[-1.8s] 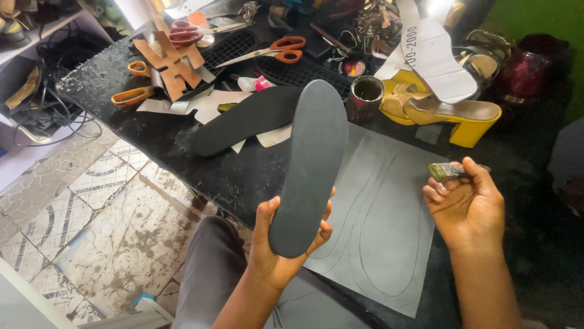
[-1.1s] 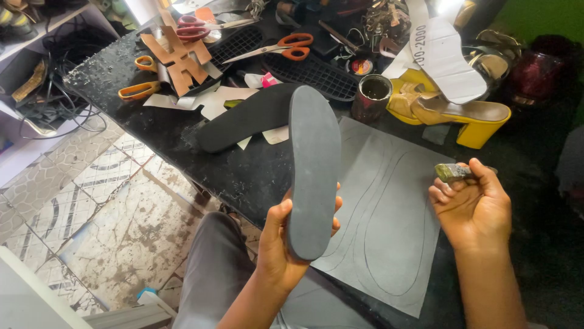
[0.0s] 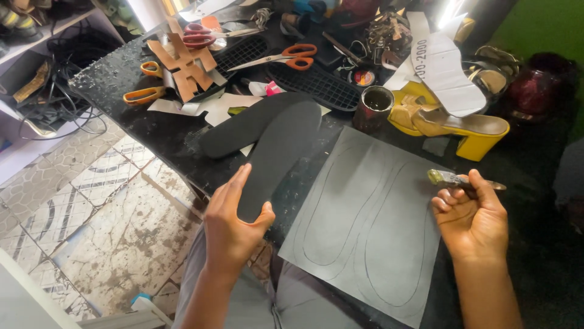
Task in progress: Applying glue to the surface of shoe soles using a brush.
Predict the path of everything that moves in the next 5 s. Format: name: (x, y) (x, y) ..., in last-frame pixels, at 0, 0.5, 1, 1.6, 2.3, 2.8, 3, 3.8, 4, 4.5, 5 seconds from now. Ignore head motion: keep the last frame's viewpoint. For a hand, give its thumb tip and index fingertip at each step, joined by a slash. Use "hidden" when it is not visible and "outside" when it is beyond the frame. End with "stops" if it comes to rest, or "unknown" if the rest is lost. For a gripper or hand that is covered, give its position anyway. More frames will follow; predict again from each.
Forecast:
black shoe sole: (277, 157) (259, 189) stops
black shoe sole: (248, 123) (248, 123) (243, 87) (292, 176) (328, 173) (316, 178) (317, 172) (305, 184) (303, 181) (313, 168) (308, 189)
left hand: (266, 204)/(246, 165) (230, 149)/(207, 119) (234, 131)/(226, 127) (247, 198)/(291, 189) (324, 235)/(283, 186) (320, 239)/(279, 186) (330, 247)/(281, 192) (270, 205)/(294, 197) (261, 204)/(292, 197) (308, 231)/(282, 201) (307, 232)/(277, 201)

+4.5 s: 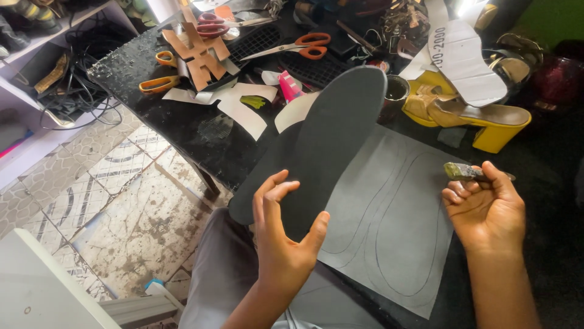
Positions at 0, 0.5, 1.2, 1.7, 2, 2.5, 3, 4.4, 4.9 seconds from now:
black shoe sole: (328, 152) (322, 173) (350, 187) (312, 160) (219, 126) (210, 118) (202, 115) (350, 197) (351, 203)
wooden-handled glue brush: (478, 174) (480, 174) (482, 174) (484, 173) (477, 172) (472, 174) (470, 175) (483, 172) (430, 184)
left hand: (322, 215)/(296, 185) (321, 217)/(292, 185) (341, 223)/(318, 191) (311, 205)/(283, 178) (228, 163)/(193, 145) (207, 146)/(189, 136) (155, 142)/(192, 136) (303, 250)/(320, 199) (325, 253)/(341, 195)
right hand: (490, 163)/(483, 177) (493, 165)/(484, 177) (496, 164)/(486, 175) (499, 164)/(489, 176) (491, 161)/(483, 176) (484, 164)/(480, 183) (482, 165)/(477, 181) (500, 164)/(487, 175) (416, 182)/(405, 179)

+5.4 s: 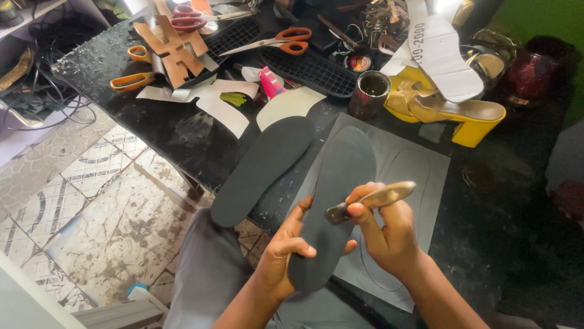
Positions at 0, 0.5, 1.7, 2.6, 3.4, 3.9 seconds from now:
black shoe sole: (334, 207) (337, 220) (352, 203) (342, 197) stops
wooden-handled glue brush: (370, 202) (387, 172) (464, 154) (371, 61) (388, 45) (391, 51)
left hand: (308, 256)/(323, 195) (315, 264)/(339, 205) (335, 199)/(332, 185) (316, 206)/(313, 182) stops
right hand: (351, 208)/(351, 204) (368, 174)/(375, 173) (484, 146)/(459, 152) (360, 70)/(373, 68) (381, 39)/(389, 34) (386, 37)/(390, 45)

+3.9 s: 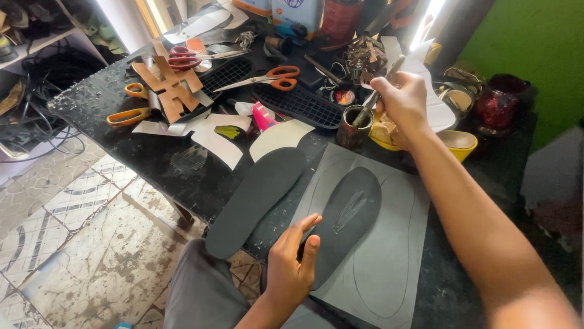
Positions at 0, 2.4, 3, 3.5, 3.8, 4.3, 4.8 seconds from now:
wooden-handled glue brush: (378, 92) hidden (337, 240) (328, 259) (365, 199) (377, 179) (330, 243)
left hand: (318, 237)/(315, 218) (289, 246)/(289, 216) (319, 296)/(283, 252) (317, 289)/(284, 273) (314, 288)/(282, 276) (312, 287)/(281, 280) (319, 287)/(286, 266)

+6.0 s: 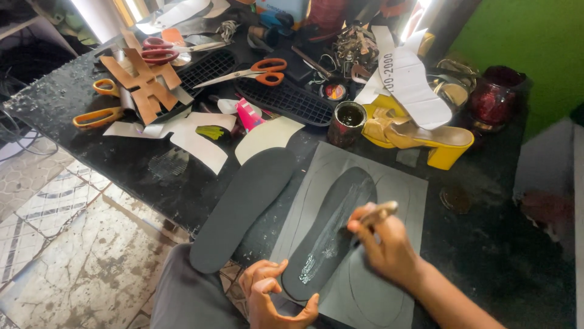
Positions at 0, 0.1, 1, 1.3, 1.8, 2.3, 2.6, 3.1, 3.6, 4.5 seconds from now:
wooden-handled glue brush: (368, 221) (380, 185) (364, 170) (361, 169) (363, 152) (424, 85) (366, 86) (360, 90) (380, 84) hidden
right hand: (352, 224)/(355, 216) (363, 194)/(365, 190) (354, 171)/(360, 168) (352, 170)/(358, 169) (352, 159)/(357, 157) (400, 88)/(404, 84) (357, 83)/(366, 85) (358, 76)/(364, 80) (386, 59)/(389, 64) outside

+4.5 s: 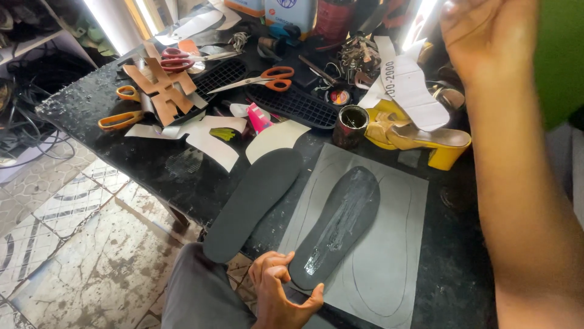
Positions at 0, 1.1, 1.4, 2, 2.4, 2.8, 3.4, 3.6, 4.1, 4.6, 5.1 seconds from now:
wooden-handled glue brush: hidden (339, 216) (366, 161) (351, 177) (366, 156) (365, 151) (365, 149) (350, 164) (361, 202) (377, 160) (392, 159)
right hand: outside (324, 225)/(333, 226) (351, 176)/(355, 171) (345, 173)/(353, 170) (351, 164)/(357, 163) (354, 153)/(361, 153) (350, 156)/(357, 154) (340, 168)/(348, 165) (347, 208)/(346, 208) (362, 171)/(367, 167) (378, 163)/(380, 164)

